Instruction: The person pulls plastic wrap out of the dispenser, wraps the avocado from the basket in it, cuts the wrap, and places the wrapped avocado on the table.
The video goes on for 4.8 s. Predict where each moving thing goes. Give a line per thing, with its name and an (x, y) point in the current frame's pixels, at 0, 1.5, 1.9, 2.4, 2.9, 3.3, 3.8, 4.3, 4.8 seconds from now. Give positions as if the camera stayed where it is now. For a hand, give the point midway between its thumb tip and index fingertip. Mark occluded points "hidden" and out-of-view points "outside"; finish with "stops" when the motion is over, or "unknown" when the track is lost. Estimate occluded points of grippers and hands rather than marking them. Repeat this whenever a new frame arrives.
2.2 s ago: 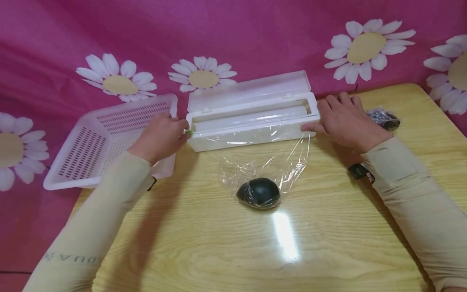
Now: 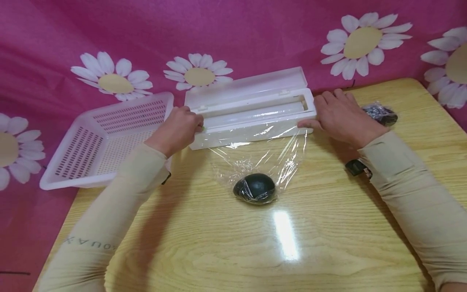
left hand: (207, 129) (237, 123) (242, 122) (250, 122) (263, 121) (279, 119) (290, 116) (301, 115) (310, 116)

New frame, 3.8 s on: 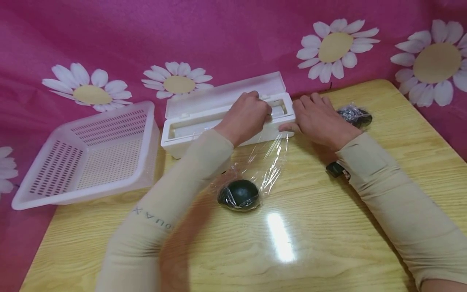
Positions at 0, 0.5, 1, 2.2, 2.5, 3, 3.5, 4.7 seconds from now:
dark green avocado: (239, 195) (239, 195) (239, 195) (239, 195) (239, 195) (242, 194) (242, 186) (243, 183)
sheet of clear plastic wrap: (252, 166) (252, 166) (252, 166) (252, 166) (252, 166) (240, 170) (240, 166) (246, 163)
left hand: (270, 120) (281, 118) (289, 119) (236, 130) (220, 149) (239, 199) (243, 192) (243, 189)
right hand: (290, 121) (290, 121) (289, 119) (288, 123) (288, 123) (287, 122) (290, 125) (279, 161)

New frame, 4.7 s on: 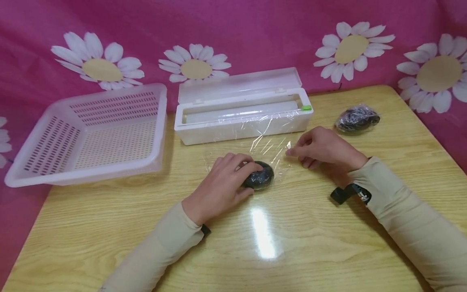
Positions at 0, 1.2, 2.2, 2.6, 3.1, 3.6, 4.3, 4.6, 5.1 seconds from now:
sheet of clear plastic wrap: (258, 155) (257, 155) (255, 158) (255, 159) (253, 159) (257, 163) (253, 164) stops
left hand: (260, 179) (260, 178) (260, 177) (261, 176) (260, 173) (260, 173) (255, 170) stops
right hand: (292, 155) (290, 147) (271, 149) (270, 143) (265, 152) (265, 160) (261, 164) stops

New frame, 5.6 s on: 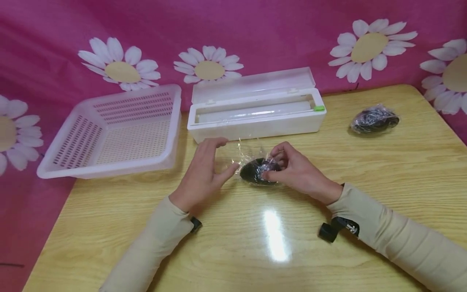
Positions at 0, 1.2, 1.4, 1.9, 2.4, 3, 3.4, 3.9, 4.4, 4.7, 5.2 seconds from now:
sheet of clear plastic wrap: (251, 161) (249, 159) (252, 161) (261, 163) (264, 164) (263, 165) (261, 166) (260, 167) (261, 166) stops
left hand: (236, 152) (227, 155) (231, 161) (252, 175) (261, 175) (257, 172) (247, 169) (251, 170) (261, 170) (269, 168) (273, 171)

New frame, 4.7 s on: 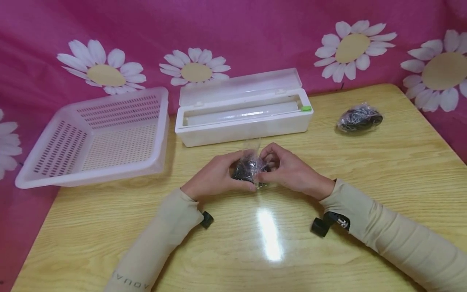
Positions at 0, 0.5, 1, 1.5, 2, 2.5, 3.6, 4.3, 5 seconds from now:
sheet of clear plastic wrap: (252, 167) (254, 167) (255, 175) (251, 172) (249, 173) (251, 177) (253, 171) (252, 165) (249, 162)
right hand: (260, 167) (261, 163) (249, 171) (253, 183) (250, 195) (249, 184) (259, 168) (267, 171) (265, 168)

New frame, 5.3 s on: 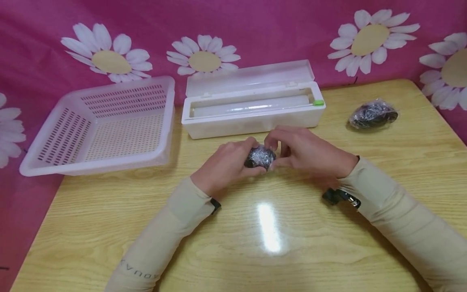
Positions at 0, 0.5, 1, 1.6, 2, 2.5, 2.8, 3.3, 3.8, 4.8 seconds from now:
dark green avocado: (259, 158) (257, 155) (260, 154) (259, 151) (260, 150) (261, 149) (260, 148) (258, 149) (275, 150) (314, 149)
sheet of clear plastic wrap: (260, 157) (258, 154) (260, 153) (260, 151) (261, 150) (261, 149) (261, 147) (260, 147) (277, 149) (315, 148)
left hand: (264, 159) (265, 158) (264, 154) (264, 149) (265, 145) (267, 143) (264, 142) (249, 148) (265, 152) (301, 151)
right hand: (270, 159) (267, 162) (266, 157) (270, 153) (271, 153) (270, 149) (267, 143) (270, 143) (288, 142) (329, 143)

